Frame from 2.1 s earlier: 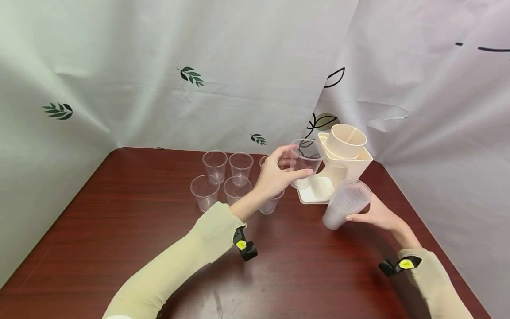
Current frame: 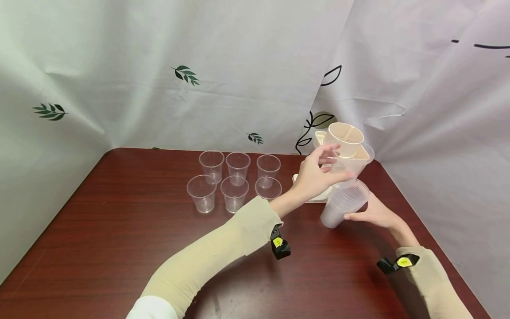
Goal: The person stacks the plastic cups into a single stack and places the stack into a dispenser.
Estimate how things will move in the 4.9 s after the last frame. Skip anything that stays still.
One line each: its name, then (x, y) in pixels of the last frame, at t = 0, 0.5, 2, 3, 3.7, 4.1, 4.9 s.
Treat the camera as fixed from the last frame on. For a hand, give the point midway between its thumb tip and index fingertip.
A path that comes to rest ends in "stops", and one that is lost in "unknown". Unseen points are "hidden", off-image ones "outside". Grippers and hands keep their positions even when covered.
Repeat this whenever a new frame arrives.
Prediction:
clear plastic cup: (351, 165) (359, 169) (356, 184) (352, 193) (350, 196) stops
left hand: (345, 159) (353, 164) (353, 178) (352, 185) unknown

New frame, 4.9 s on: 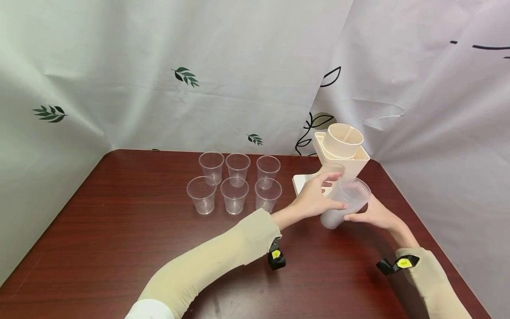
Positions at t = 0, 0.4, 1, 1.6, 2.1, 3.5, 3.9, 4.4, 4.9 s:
left hand: (344, 190) (332, 187) (301, 177) (269, 170) (242, 166) (190, 180) (193, 186) (196, 190) (197, 192)

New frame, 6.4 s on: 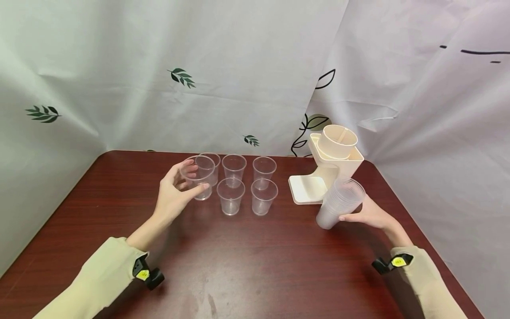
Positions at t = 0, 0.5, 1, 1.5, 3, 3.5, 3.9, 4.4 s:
clear plastic cup: (199, 177) (214, 170) (233, 167) (250, 167) (294, 172) (307, 171) (318, 169) (330, 167)
left hand: (194, 173) (210, 165) (229, 162) (247, 161) (290, 168) (305, 168) (313, 164) (327, 160)

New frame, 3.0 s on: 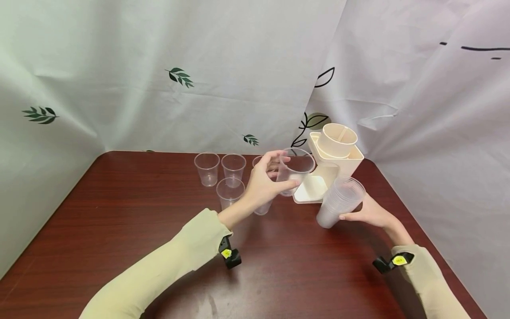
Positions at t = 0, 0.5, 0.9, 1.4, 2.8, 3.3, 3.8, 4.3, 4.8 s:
clear plastic cup: (294, 171) (306, 170) (318, 169) (330, 166) (354, 167) (354, 174) (352, 183) (350, 189) (347, 193)
left hand: (290, 167) (305, 167) (313, 163) (327, 159) (351, 162) (351, 168) (350, 177) (348, 182) (348, 185)

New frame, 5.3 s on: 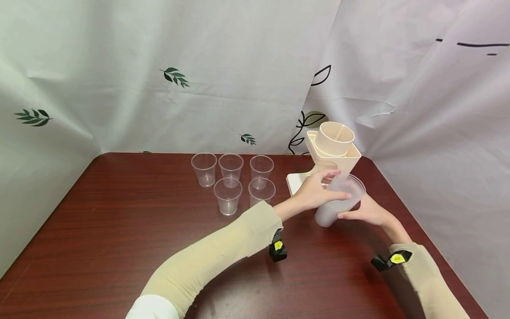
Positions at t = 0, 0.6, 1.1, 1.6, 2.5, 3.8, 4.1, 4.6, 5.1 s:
left hand: (344, 183) (341, 182) (330, 177) (301, 164) (244, 149) (187, 149) (188, 155) (196, 162) (200, 164)

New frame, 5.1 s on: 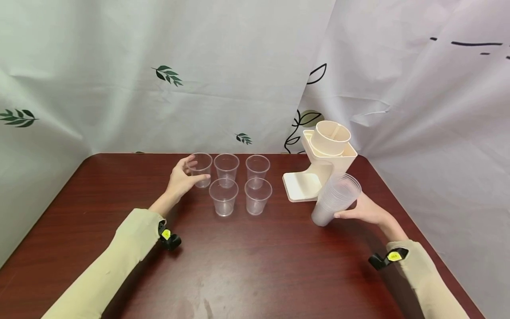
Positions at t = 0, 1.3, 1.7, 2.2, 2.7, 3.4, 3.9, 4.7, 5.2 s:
clear plastic cup: (201, 170) (195, 174) (194, 172) (194, 166) (200, 162) (211, 157) (228, 157) (258, 158) (276, 159)
left hand: (195, 165) (189, 168) (189, 164) (189, 157) (197, 155) (204, 149) (221, 150) (252, 152) (271, 154)

